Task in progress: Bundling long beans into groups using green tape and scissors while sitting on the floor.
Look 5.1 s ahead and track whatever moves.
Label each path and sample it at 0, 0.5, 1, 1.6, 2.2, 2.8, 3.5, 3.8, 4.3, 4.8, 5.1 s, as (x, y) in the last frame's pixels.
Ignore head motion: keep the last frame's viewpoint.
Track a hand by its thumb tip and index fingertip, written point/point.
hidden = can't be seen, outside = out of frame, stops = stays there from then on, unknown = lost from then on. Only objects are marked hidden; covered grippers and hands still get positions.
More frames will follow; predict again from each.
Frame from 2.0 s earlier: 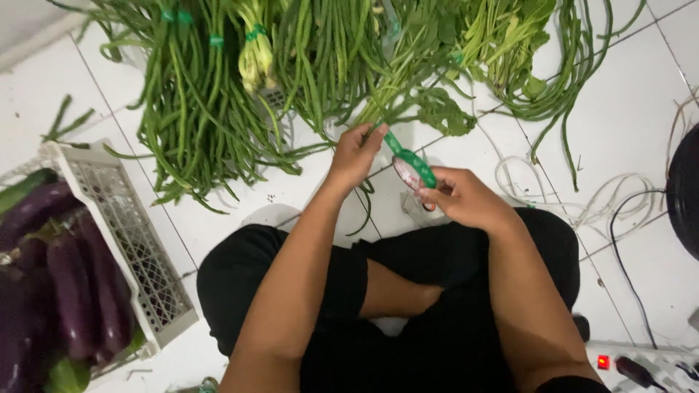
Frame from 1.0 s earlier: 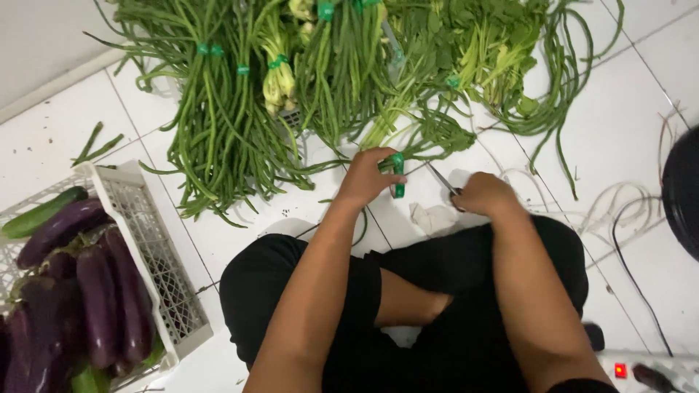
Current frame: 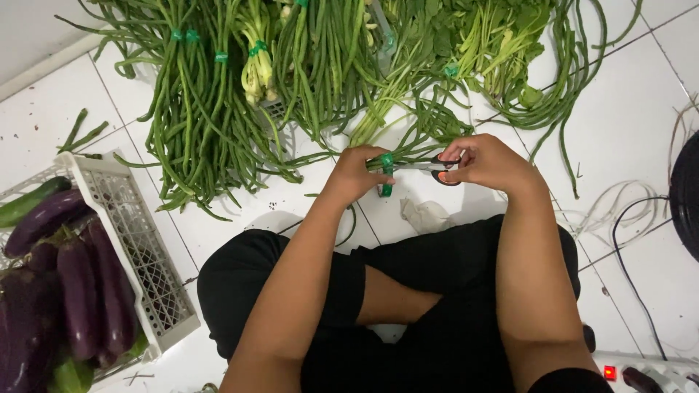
roll of green tape: (386, 186) (387, 184) (386, 182) (401, 179) (395, 181) (377, 201) (379, 201) (374, 195) (385, 165) (421, 153) (418, 147)
black and orange scissors: (435, 167) (438, 167) (441, 182) (434, 175) stops
small taped bundle of long beans: (399, 156) (400, 155) (398, 151) (397, 146) (395, 140) (310, 191) hidden hidden hidden hidden hidden
left hand: (391, 179)/(392, 154) (389, 178)/(391, 153) (382, 166)/(389, 151) (386, 163)/(390, 145) (383, 153)/(385, 136) (298, 210)/(291, 189) (117, 43)/(80, 8) (205, 111)/(156, 67) (170, 361)/(169, 342) (183, 308)/(170, 292) (179, 299)/(161, 290)
right hand: (444, 182)/(447, 166) (450, 179)/(450, 167) (451, 176)/(455, 172) (391, 172)/(395, 156) (397, 178)/(390, 177) (380, 200)/(379, 207) (376, 200)/(382, 206) (375, 190)/(376, 195) (383, 160)/(374, 161) (423, 140)/(418, 137) (421, 133)/(418, 129)

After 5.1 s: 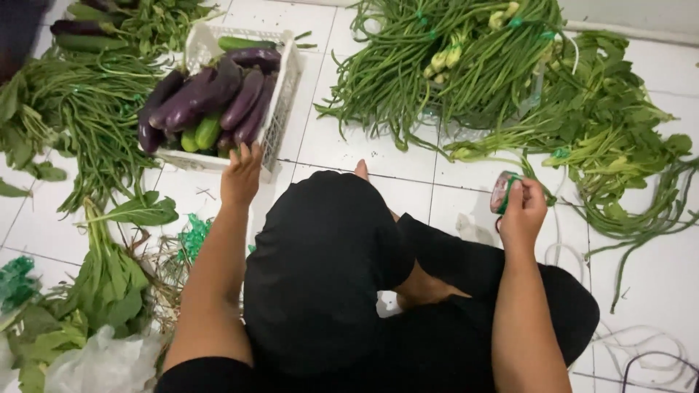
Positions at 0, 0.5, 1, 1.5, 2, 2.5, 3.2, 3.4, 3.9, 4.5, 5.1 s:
roll of green tape: (505, 193) (510, 192) (502, 198) (488, 203) (477, 195) (500, 202) (501, 205) (496, 198) (510, 198) (488, 209) (466, 209)
left hand: (258, 165)/(258, 148) (248, 138)/(247, 108) (52, 169)/(86, 150) (274, 241)/(246, 239) (336, 327)/(337, 327) (461, 325)/(426, 320) (490, 188)/(491, 181) (488, 200)/(500, 187) (504, 193)/(523, 185) (477, 199)/(492, 200) (449, 221)/(460, 227)
right hand: (516, 183)/(515, 181) (525, 183)/(518, 179) (519, 187)/(513, 182) (496, 188)/(489, 186) (479, 185)/(471, 183) (493, 206)/(489, 196) (499, 207)/(491, 200) (490, 200)/(484, 191) (502, 203)/(508, 189) (606, 249)/(607, 255) (606, 256)/(603, 264)

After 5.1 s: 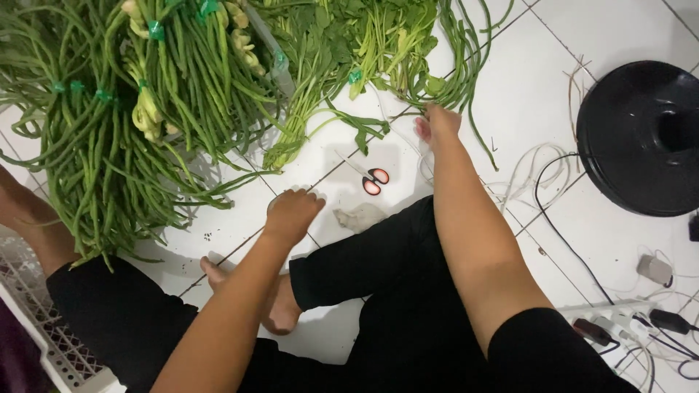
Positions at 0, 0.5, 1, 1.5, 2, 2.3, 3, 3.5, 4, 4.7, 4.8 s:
roll of green tape: (294, 203) (287, 208) (317, 235) (301, 229) stops
handful of loose long beans: (446, 100) (440, 102) (425, 101) (347, 136) (354, 139) (329, 159) (311, 149) (309, 147) (298, 143) (299, 157) (307, 159)
left hand: (301, 214)/(314, 207) (309, 223)/(327, 209) (331, 220)/(338, 192) (333, 170)/(329, 149) (317, 174)/(320, 151) (309, 197)/(311, 182) (315, 173)/(325, 170) (313, 173)/(324, 168) (303, 166)/(315, 160) (303, 162)/(314, 166) (311, 169)/(316, 173)
right hand: (429, 104)/(434, 109) (431, 103)/(445, 111) (426, 89)/(427, 101) (338, 154)/(333, 149) (396, 88)/(389, 74) (345, 108)/(344, 97) (401, 117)/(402, 114) (412, 107)/(416, 114) (375, 104)/(374, 101) (319, 198)/(313, 188) (339, 131)/(324, 151)

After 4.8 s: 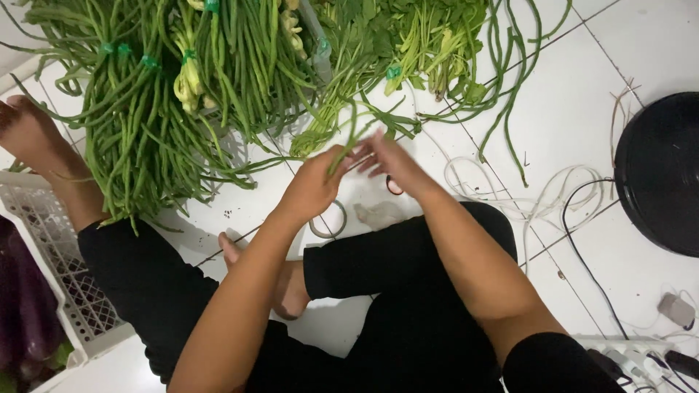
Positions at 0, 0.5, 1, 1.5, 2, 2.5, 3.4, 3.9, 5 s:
handful of loose long beans: (343, 151) (384, 151) (374, 151) (358, 144) (356, 141) (342, 135) (360, 132) (358, 151) (352, 143)
left hand: (349, 160)/(352, 165) (364, 172)/(370, 163) (358, 175)/(360, 175) (348, 170)/(353, 175) (345, 165)/(354, 171) (329, 142)/(348, 153) (347, 146)/(353, 165) (351, 164)/(345, 177) (346, 153)/(348, 167)
right hand: (377, 126)/(358, 145) (391, 121)/(394, 91) (382, 112)/(380, 127) (469, 87)/(466, 95) (466, 94)/(469, 91) (375, 144)/(374, 143) (387, 127)/(366, 122) (396, 116)/(388, 119) (443, 91)/(444, 91)

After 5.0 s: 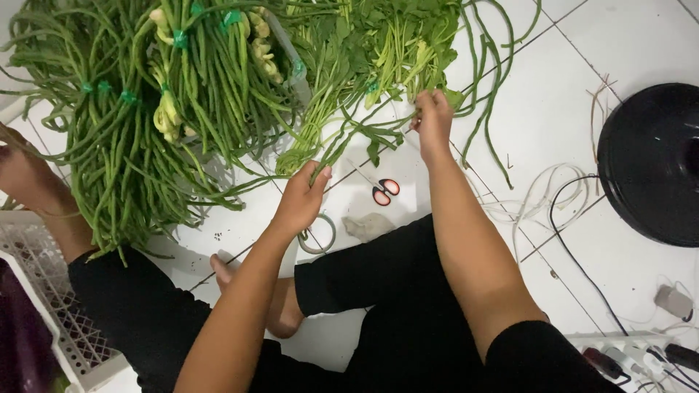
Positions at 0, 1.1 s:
right hand: (418, 98)/(420, 98) (346, 150)/(332, 165)

